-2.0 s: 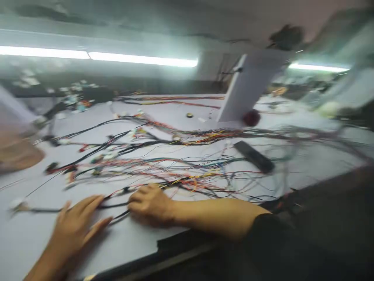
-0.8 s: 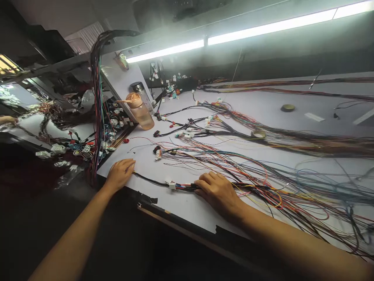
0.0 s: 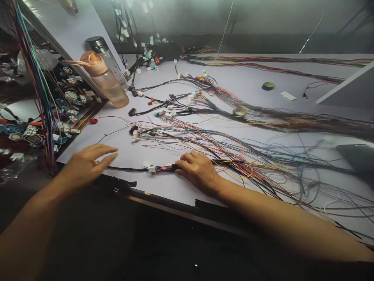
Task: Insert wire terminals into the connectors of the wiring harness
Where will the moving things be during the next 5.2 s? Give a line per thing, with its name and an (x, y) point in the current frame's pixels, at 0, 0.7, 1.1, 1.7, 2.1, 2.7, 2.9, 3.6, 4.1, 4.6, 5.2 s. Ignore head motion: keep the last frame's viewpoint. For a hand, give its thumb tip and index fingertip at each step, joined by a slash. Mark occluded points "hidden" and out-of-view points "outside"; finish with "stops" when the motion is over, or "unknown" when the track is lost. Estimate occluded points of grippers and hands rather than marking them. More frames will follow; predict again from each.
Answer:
multicolored wiring harness with white connectors: (228, 162) (223, 160) (223, 160) (218, 155) (216, 147) (218, 148) (213, 144) (223, 148) (213, 149) (209, 148) (195, 139)
left hand: (119, 157)/(120, 153) (143, 141)/(144, 128) (136, 138)/(140, 130) (131, 122)/(128, 105) (120, 91)/(130, 91) (117, 96)/(125, 94) (118, 97)/(126, 95) (116, 98)/(126, 96) (120, 99)/(128, 98) (127, 104)/(136, 104) (131, 111)/(137, 109)
right hand: (177, 170)/(178, 165) (175, 177)/(177, 171) (175, 177)/(177, 170) (174, 177)/(176, 170) (172, 177)/(174, 170) (174, 178)/(175, 164) (176, 172)/(176, 162) (184, 139)/(182, 137) (167, 156)/(168, 154) (161, 171)/(162, 168) (183, 112)/(181, 112)

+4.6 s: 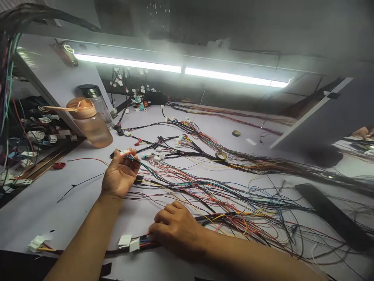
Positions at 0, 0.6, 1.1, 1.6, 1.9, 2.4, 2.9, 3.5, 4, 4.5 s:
multicolored wiring harness with white connectors: (205, 199) (190, 191) (178, 186) (183, 189) (183, 189) (182, 191) (183, 189) (186, 188) stops
left hand: (116, 151)/(126, 151) (119, 157)/(126, 155) (126, 158)/(137, 155) (132, 153)/(145, 155) (133, 153)/(146, 155) (132, 153)/(145, 154) (129, 151)/(142, 153) (133, 155)/(143, 157) stops
right hand: (150, 237)/(152, 230) (176, 159)/(173, 158) (160, 157)/(159, 154) (158, 160)/(161, 161) (161, 154)/(161, 154) (161, 158)/(161, 157) (158, 155)/(160, 157) stops

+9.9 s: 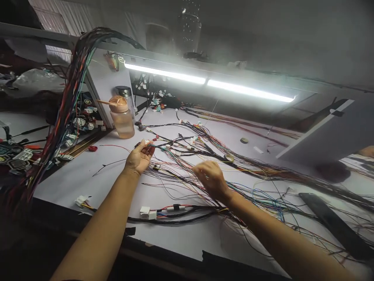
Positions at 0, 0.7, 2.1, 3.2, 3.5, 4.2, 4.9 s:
multicolored wiring harness with white connectors: (196, 187) (218, 192) (213, 185) (195, 174) (195, 174) (196, 174) (198, 179)
left hand: (145, 141)/(147, 141) (140, 147)/(144, 143) (142, 146)/(144, 144) (142, 145)/(147, 145) (143, 146)/(147, 145) (149, 144)/(153, 146) (162, 141)/(167, 145)
right hand: (195, 169)/(192, 171) (173, 189)/(172, 185) (171, 188)/(170, 182) (171, 148)/(171, 150) (174, 145)/(173, 146) (173, 145)/(174, 149) (172, 149)/(170, 147)

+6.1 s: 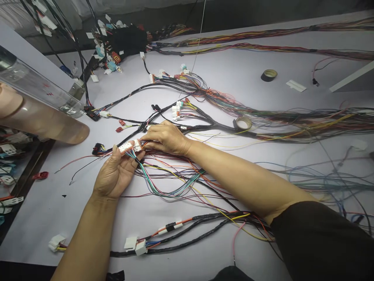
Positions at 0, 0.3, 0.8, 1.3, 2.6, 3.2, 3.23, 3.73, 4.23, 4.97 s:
multicolored wiring harness with white connectors: (196, 176) (196, 177) (192, 177) (202, 182) (185, 192) (175, 207) (173, 209) (169, 216) (198, 226) (222, 204)
left hand: (116, 145)/(130, 145) (116, 145)/(129, 145) (77, 182)/(87, 174) (92, 208)/(93, 198) (92, 204)/(93, 192) (127, 196)/(132, 180) (129, 192)/(136, 177) (92, 193)/(97, 189) (111, 207)/(111, 200) unknown
right hand: (142, 147)/(140, 141) (142, 146)/(140, 140) (144, 141)/(143, 138) (169, 146)/(165, 145) (170, 166)/(173, 167) (158, 185)/(163, 187) (158, 188)/(163, 190) (184, 231)/(193, 239) (140, 195)/(136, 191) (166, 264)/(151, 239)

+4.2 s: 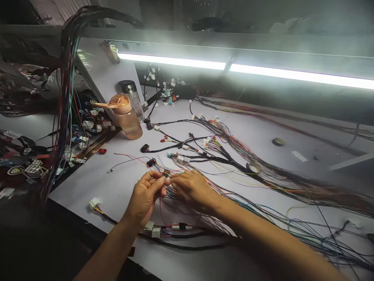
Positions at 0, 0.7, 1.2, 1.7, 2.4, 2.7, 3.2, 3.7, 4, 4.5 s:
multicolored wiring harness with white connectors: (213, 219) (233, 213) (228, 208) (233, 214) (245, 219) (250, 220) (254, 225) (252, 225) (247, 222) (264, 230)
right hand: (175, 184)/(170, 182) (182, 240)/(176, 217) (231, 216)/(231, 209) (230, 199)/(230, 203) (236, 191)/(235, 193) (241, 187)/(239, 189) (251, 204)/(245, 201) (270, 226)/(267, 228) (263, 232)/(263, 234) (287, 231)/(277, 232)

